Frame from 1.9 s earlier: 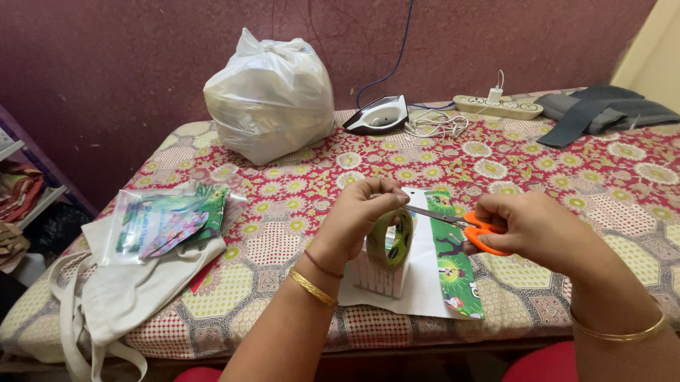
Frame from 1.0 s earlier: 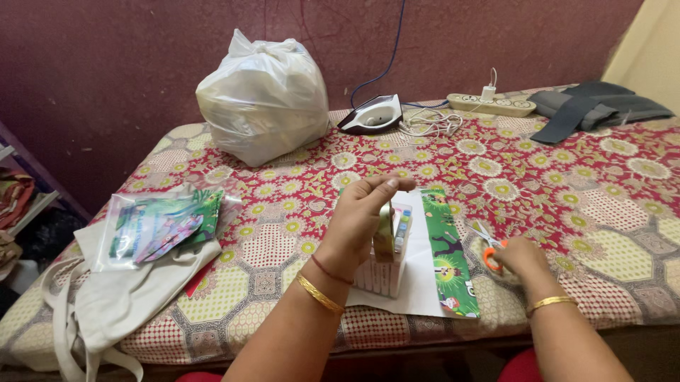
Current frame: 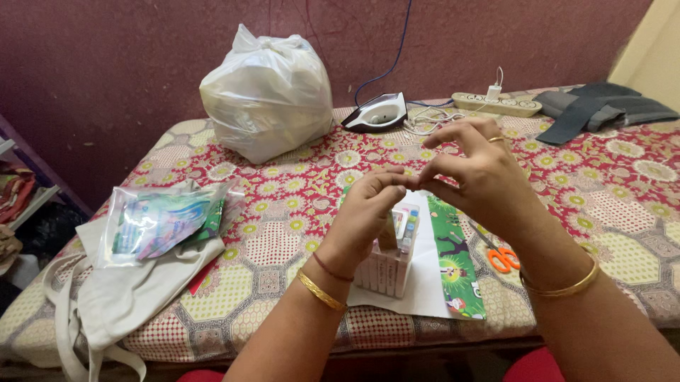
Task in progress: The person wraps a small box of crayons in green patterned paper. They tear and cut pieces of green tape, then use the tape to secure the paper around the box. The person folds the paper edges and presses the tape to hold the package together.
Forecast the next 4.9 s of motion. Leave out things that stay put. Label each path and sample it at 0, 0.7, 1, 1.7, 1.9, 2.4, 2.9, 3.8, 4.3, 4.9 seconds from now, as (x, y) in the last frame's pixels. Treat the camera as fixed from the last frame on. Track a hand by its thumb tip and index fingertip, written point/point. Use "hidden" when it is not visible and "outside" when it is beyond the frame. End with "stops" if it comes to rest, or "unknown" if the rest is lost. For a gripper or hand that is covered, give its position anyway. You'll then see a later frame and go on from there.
green tape roll: (387, 233) (331, 209) (337, 210) (333, 221) (333, 223) (334, 228) (335, 222) (303, 218) (281, 252) (281, 252)
clear box of crayons: (389, 260) (397, 251) (401, 252) (398, 253) (398, 251) (400, 254) (399, 256) (395, 243) (395, 243) (410, 212)
green patterned wrapping paper: (427, 263) (428, 272) (430, 271) (428, 272) (427, 271) (428, 277) (426, 271) (403, 264) (403, 264) (378, 257)
left hand: (400, 191)/(415, 185) (392, 223)/(377, 184) (408, 228)/(388, 190) (411, 234)/(379, 194) (412, 232)/(379, 194) (414, 236)/(377, 199) (413, 229)/(380, 195) (297, 203)/(287, 181) (344, 233)/(332, 217) (319, 261)/(327, 255)
right hand: (422, 186)/(427, 176) (417, 221)/(418, 227) (420, 224)/(424, 231) (423, 225)/(425, 233) (421, 226)/(425, 234) (419, 233)/(432, 231) (421, 228)/(424, 212) (402, 274)/(440, 209) (398, 284)/(431, 217) (413, 221)/(447, 194)

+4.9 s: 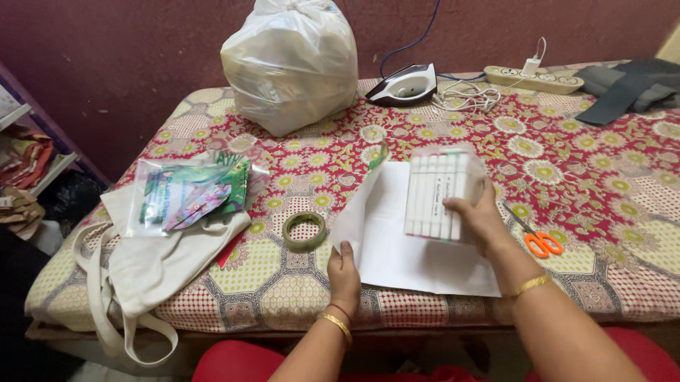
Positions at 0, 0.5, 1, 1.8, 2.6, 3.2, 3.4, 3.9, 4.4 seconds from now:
clear box of crayons: (442, 195) (416, 209) (410, 212) (425, 186) (427, 202) (426, 203) (425, 202) (428, 195) (427, 209)
green patterned wrapping paper: (404, 240) (397, 239) (407, 252) (420, 228) (427, 238) (427, 240) (426, 241) (427, 240) (426, 225)
left hand: (344, 242)/(351, 236) (346, 253)/(353, 242) (373, 248)/(373, 227) (427, 268)/(431, 240) (419, 201)/(400, 176) (414, 202)/(395, 175) (417, 205)/(398, 177) (425, 215)/(405, 182) (430, 239)/(413, 199)
right hand: (447, 204)/(482, 177) (402, 196)/(447, 172) (385, 200)/(424, 177) (408, 206)/(419, 204) (431, 229)/(442, 207) (430, 242)/(440, 206) (429, 238)/(442, 206) (441, 185)/(438, 163) (398, 167)/(406, 153)

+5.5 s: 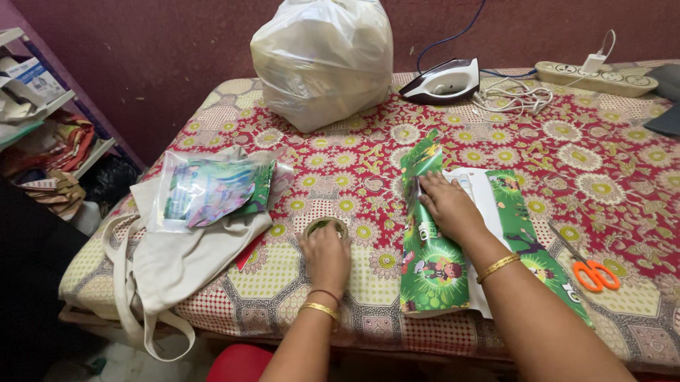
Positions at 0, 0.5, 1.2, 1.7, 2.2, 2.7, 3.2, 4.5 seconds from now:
green tape roll: (325, 230) (368, 215) (484, 244) (492, 247) (522, 258) (524, 258) (475, 275) (490, 275)
green patterned wrapping paper: (452, 249) (458, 254) outside stops
left hand: (350, 237)/(337, 224) (372, 240)/(369, 226) (443, 265)/(445, 238) (426, 262)/(444, 228) (499, 261)/(476, 242) (475, 244)/(465, 242) (460, 234)/(463, 242) (499, 264)/(492, 226)
right hand: (421, 197)/(421, 177) (446, 219)/(445, 198) (527, 246)/(505, 213) (538, 263)/(554, 215) (498, 272)/(534, 230) (514, 273)/(538, 231) (478, 260)/(485, 244) (561, 217)/(544, 215)

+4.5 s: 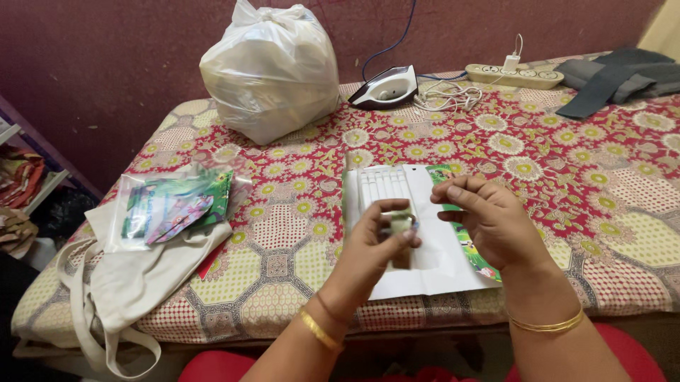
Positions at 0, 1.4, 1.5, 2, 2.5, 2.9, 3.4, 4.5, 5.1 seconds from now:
green tape roll: (402, 240) (329, 199) (335, 191) (349, 194) (352, 199) (351, 182) stops
green patterned wrapping paper: (427, 243) (399, 232) (400, 231) (399, 232) (398, 237) (399, 235) (401, 238) stops
left hand: (410, 231)/(406, 203) (356, 210)/(351, 197) (365, 204)/(359, 189) (385, 215)/(372, 190) (388, 217)/(374, 195) (380, 192)/(371, 173) (386, 198)/(372, 177) stops
right hand: (456, 189)/(446, 189) (382, 188)/(400, 159) (386, 190)/(404, 163) (381, 188)/(398, 162) (379, 177)/(393, 150) (386, 173)/(398, 151) (398, 164)/(400, 162) (382, 181)/(383, 177) (384, 183)/(390, 175)

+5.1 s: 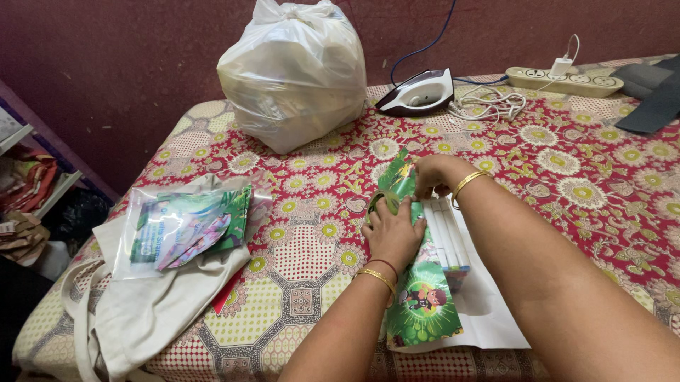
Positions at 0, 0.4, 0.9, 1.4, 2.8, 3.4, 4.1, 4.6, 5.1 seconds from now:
green tape roll: (384, 206) (384, 205) (382, 200) (464, 259) (522, 326) (526, 329) (521, 319) (529, 333) (522, 318)
green patterned wrapping paper: (438, 274) (440, 275) (447, 279) outside stops
left hand: (423, 222)/(406, 197) (424, 222)/(406, 196) (420, 219)/(403, 186) (458, 301)/(444, 241) (491, 349)/(503, 339) (494, 362)/(510, 340) (507, 356)/(508, 319) (504, 338)/(493, 342) (493, 309)/(480, 300)
right hand: (417, 201)/(424, 192) (421, 199)/(435, 191) (452, 187)/(453, 174) (487, 240)/(457, 216) (510, 356)/(503, 311) (517, 356)/(506, 309) (530, 307)/(512, 265) (513, 311)/(502, 275) (521, 273)/(501, 258)

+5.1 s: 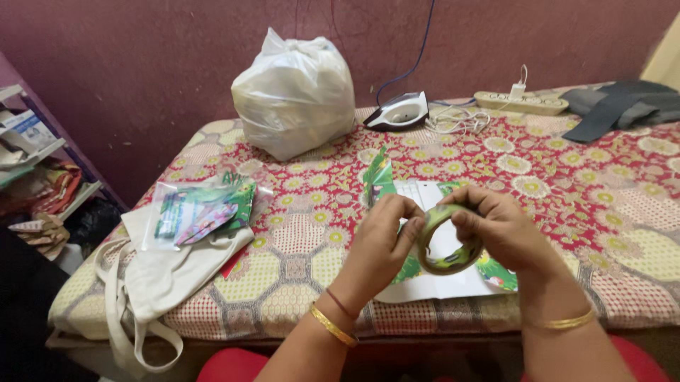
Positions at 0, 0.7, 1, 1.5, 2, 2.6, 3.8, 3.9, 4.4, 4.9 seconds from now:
orange-handled scissors: (530, 248) (530, 248) (530, 248) (530, 248) hidden hidden (447, 239) (442, 247) (456, 248) (450, 245)
green tape roll: (449, 240) (419, 257) (438, 258) (449, 273) (440, 271) (442, 282) (388, 254) (386, 258) (383, 260) (388, 267)
left hand: (423, 223)/(417, 220) (422, 216)/(426, 219) (429, 256)/(417, 201) (442, 265)/(435, 231) (449, 265)/(432, 209) (452, 265)/(460, 229) (397, 247)/(393, 203) (396, 249)/(393, 203) (394, 257)/(397, 206) (402, 266)/(412, 216)
right hand: (453, 216)/(442, 210) (428, 232)/(431, 226) (439, 218)/(440, 215) (443, 215)/(441, 213) (456, 205)/(456, 204) (466, 214)/(462, 218) (460, 247)/(451, 238) (450, 261)/(445, 254) (460, 278)/(461, 257) (454, 273)/(461, 252)

